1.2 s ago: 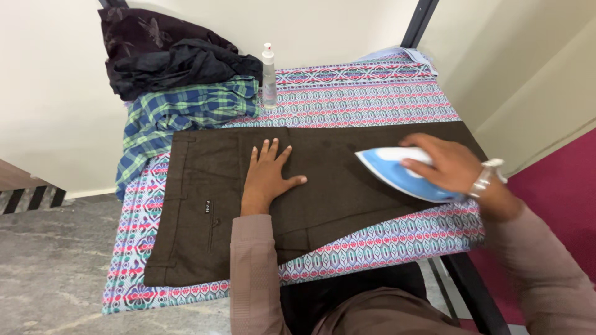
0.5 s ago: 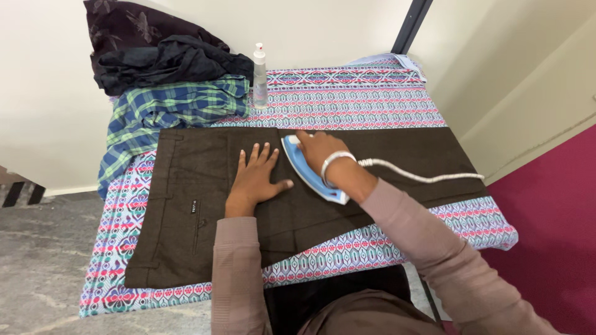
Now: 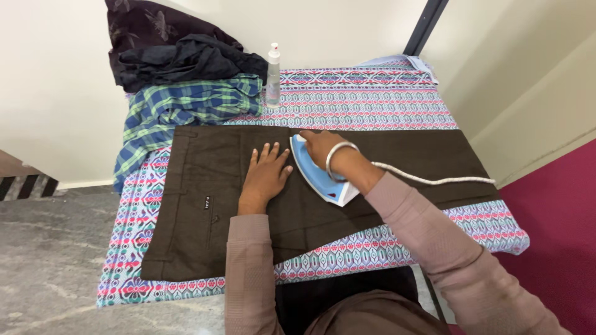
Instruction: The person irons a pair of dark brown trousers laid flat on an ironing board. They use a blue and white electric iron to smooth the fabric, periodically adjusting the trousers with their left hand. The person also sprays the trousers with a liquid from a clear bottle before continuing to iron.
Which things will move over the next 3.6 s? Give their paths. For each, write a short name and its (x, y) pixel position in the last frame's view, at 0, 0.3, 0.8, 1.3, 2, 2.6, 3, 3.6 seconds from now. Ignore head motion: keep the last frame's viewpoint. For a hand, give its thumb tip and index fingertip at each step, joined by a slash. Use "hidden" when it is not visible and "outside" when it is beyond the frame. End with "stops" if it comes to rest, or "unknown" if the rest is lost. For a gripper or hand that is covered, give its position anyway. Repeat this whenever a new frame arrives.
blue and white electric iron: (323, 171) (334, 205) (321, 181) (321, 180) (321, 172) (329, 176) (342, 196) (355, 195)
right hand: (306, 142)/(301, 132) (316, 178)/(312, 162) (309, 146)/(307, 138) (308, 142)/(306, 138) (307, 135)/(305, 133) (315, 143)/(311, 139) (327, 164)/(321, 160) (337, 166)/(328, 161)

